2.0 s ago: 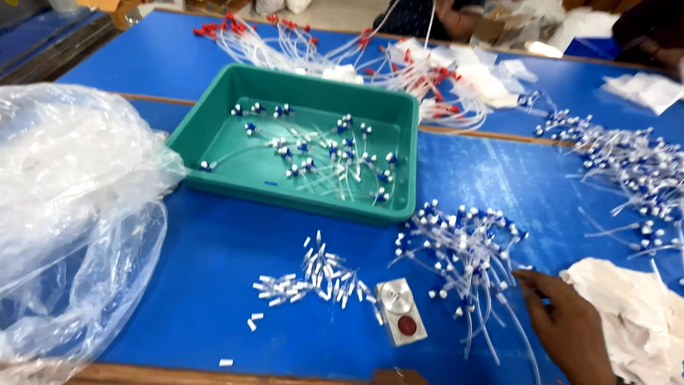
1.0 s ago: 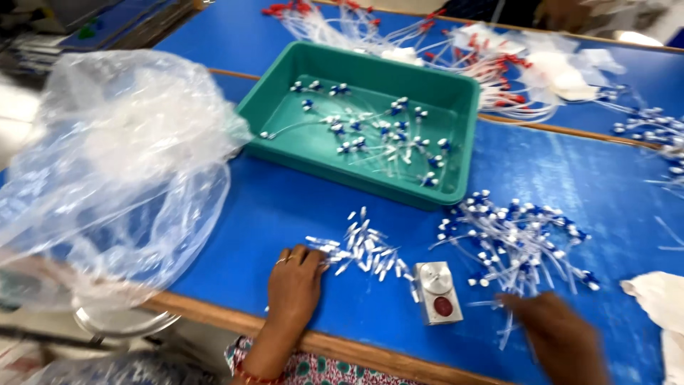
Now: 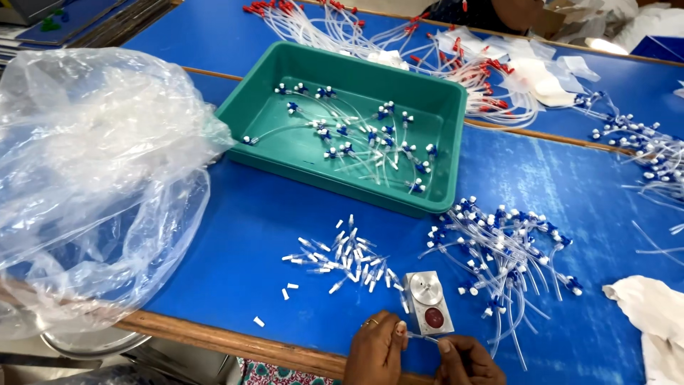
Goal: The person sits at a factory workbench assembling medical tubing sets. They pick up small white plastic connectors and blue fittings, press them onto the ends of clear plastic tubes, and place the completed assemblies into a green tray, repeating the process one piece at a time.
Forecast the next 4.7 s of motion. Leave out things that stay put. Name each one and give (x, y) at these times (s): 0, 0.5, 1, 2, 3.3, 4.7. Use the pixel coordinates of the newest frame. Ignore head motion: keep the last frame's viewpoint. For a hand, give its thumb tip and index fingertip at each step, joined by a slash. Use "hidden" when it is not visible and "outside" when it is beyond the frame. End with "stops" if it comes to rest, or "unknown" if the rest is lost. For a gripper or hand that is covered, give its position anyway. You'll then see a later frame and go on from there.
clear tube with blue stopcock: hidden hidden hidden (456, 224) (417, 334) (419, 342)
left hand: (402, 320)/(399, 342) (404, 320)/(397, 343) (406, 326)/(396, 340) (347, 300)/(336, 295) (399, 317)/(392, 338) (414, 330)/(403, 342)
right hand: (446, 340)/(446, 344) (441, 345)/(440, 348) (435, 342)/(434, 341) (463, 226)/(462, 221) (435, 340)/(431, 338) (428, 343)/(426, 343)

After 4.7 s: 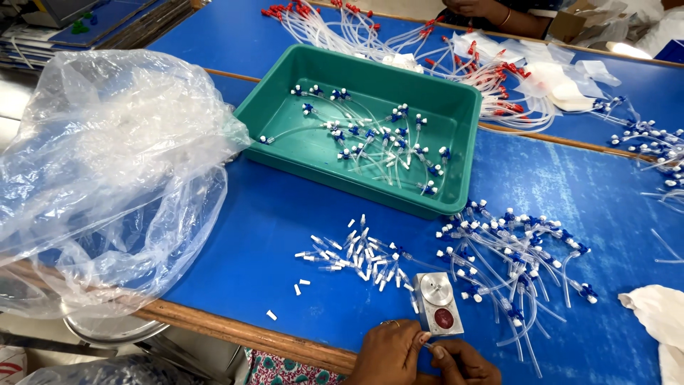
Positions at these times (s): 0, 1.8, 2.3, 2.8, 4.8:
left hand: (425, 332)/(413, 343) (323, 247)/(321, 245) unknown

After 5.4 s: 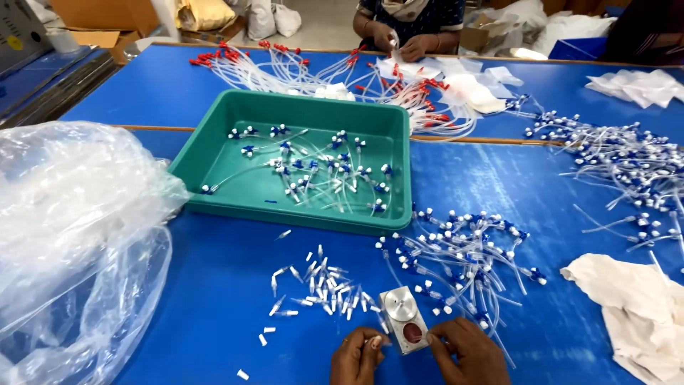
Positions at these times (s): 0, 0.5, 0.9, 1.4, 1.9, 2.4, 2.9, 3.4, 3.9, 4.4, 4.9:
clear tube with blue stopcock: (425, 337) (397, 355) (399, 369) (385, 312) hidden hidden hidden hidden hidden hidden hidden
clear tube with blue stopcock: hidden hidden hidden hidden hidden (483, 323) (474, 320) (423, 330) (412, 350) (399, 359) (400, 357)
small white connector: (376, 342) (380, 351) (390, 362) hidden hidden hidden hidden hidden hidden hidden hidden
small white connector: hidden hidden hidden hidden hidden hidden hidden (321, 273) (384, 348) (384, 354) (386, 355)
left hand: (374, 337)/(381, 339) (376, 337)/(374, 362) (391, 345)/(382, 364) (361, 307)/(361, 327) (277, 226)/(273, 217) (284, 243)/(282, 234) (302, 263)/(296, 251) (318, 277)/(316, 268) (385, 346)/(385, 343) (381, 340)/(380, 360) (380, 341)/(380, 353)
right hand: (430, 340)/(432, 335) (411, 361)/(411, 363) (411, 369)/(408, 372) (452, 345)/(439, 338) (521, 326)/(515, 325) (513, 337)/(489, 319) (482, 316)/(477, 303) (424, 339)/(422, 329) (425, 350)/(423, 350) (416, 357)/(415, 359) (417, 357)/(416, 360)

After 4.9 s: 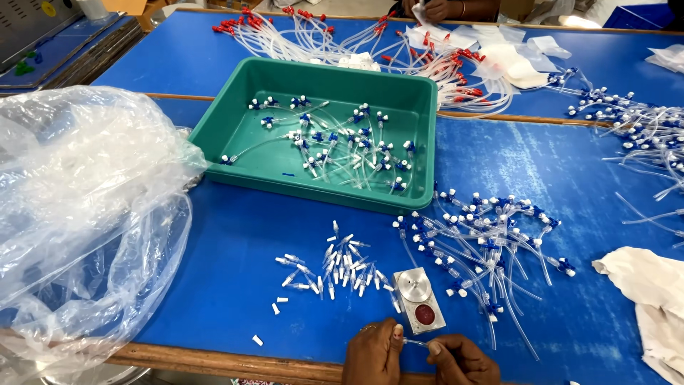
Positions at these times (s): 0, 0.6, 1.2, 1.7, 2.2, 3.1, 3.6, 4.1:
clear tube with blue stopcock: hidden hidden hidden hidden hidden (544, 288) (450, 325) (429, 354)
small white connector: hidden hidden hidden hidden hidden (308, 263) (402, 339) (410, 338)
left hand: (397, 325)/(397, 336) (412, 334)/(403, 346) (408, 326)/(401, 345) (401, 316)/(399, 328) (307, 193)/(310, 186) (315, 269)/(314, 264) (397, 340)/(412, 320) (400, 331)/(409, 339)
right hand: (435, 343)/(434, 346) (436, 344)/(436, 346) (441, 344)/(443, 348) (459, 337)/(457, 333) (536, 328)/(542, 312) (544, 297)/(544, 288) (453, 330)/(453, 321) (443, 355)/(442, 349)

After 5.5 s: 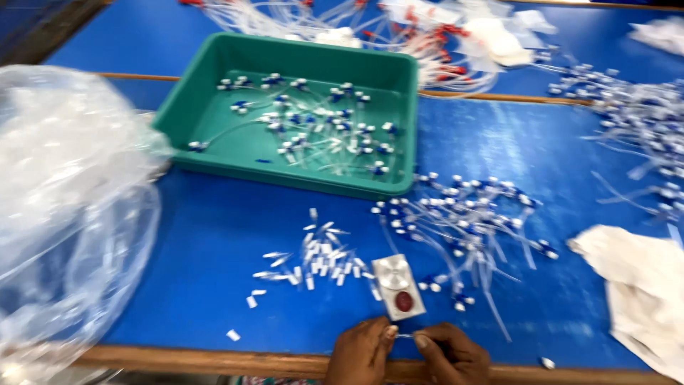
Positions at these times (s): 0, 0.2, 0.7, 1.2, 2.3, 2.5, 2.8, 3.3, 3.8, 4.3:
clear tube with blue stopcock: (406, 336) (400, 340) (366, 192) (226, 134) stops
clear tube with blue stopcock: (436, 281) (436, 281) (436, 281) (437, 281) (480, 276) (503, 294) (435, 295) (407, 309) (409, 307) (400, 326)
small white connector: (393, 334) (391, 338) (311, 214) hidden hidden hidden hidden hidden hidden hidden
small white connector: hidden hidden hidden (270, 258) (351, 306) (363, 313) (378, 313) (372, 313) (369, 310) (384, 325)
left hand: (394, 329)/(386, 343) (394, 330)/(390, 337) (310, 219)/(331, 241) (265, 257)/(263, 245) unknown
right hand: (425, 338)/(424, 337) (414, 343)/(414, 341) (505, 300)/(500, 282) (457, 295)/(443, 274) (497, 264)/(489, 256) (505, 272)/(507, 251) (436, 307)/(430, 283) (424, 315)/(420, 301) (429, 303)/(428, 298) (423, 322)/(422, 319)

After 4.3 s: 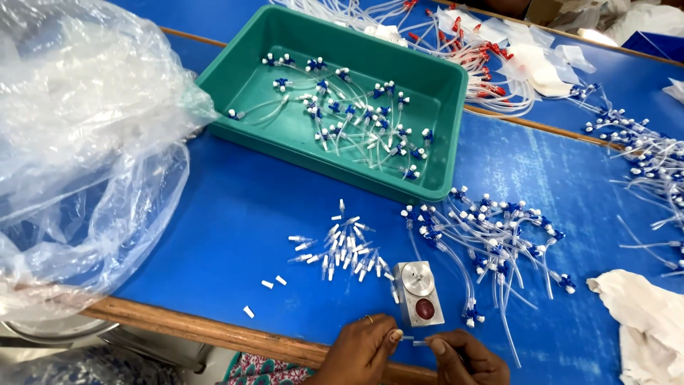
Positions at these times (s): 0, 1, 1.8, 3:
right hand: (438, 341)/(435, 338) (435, 344)/(433, 347) (430, 350)/(431, 354) (428, 347)/(425, 344)

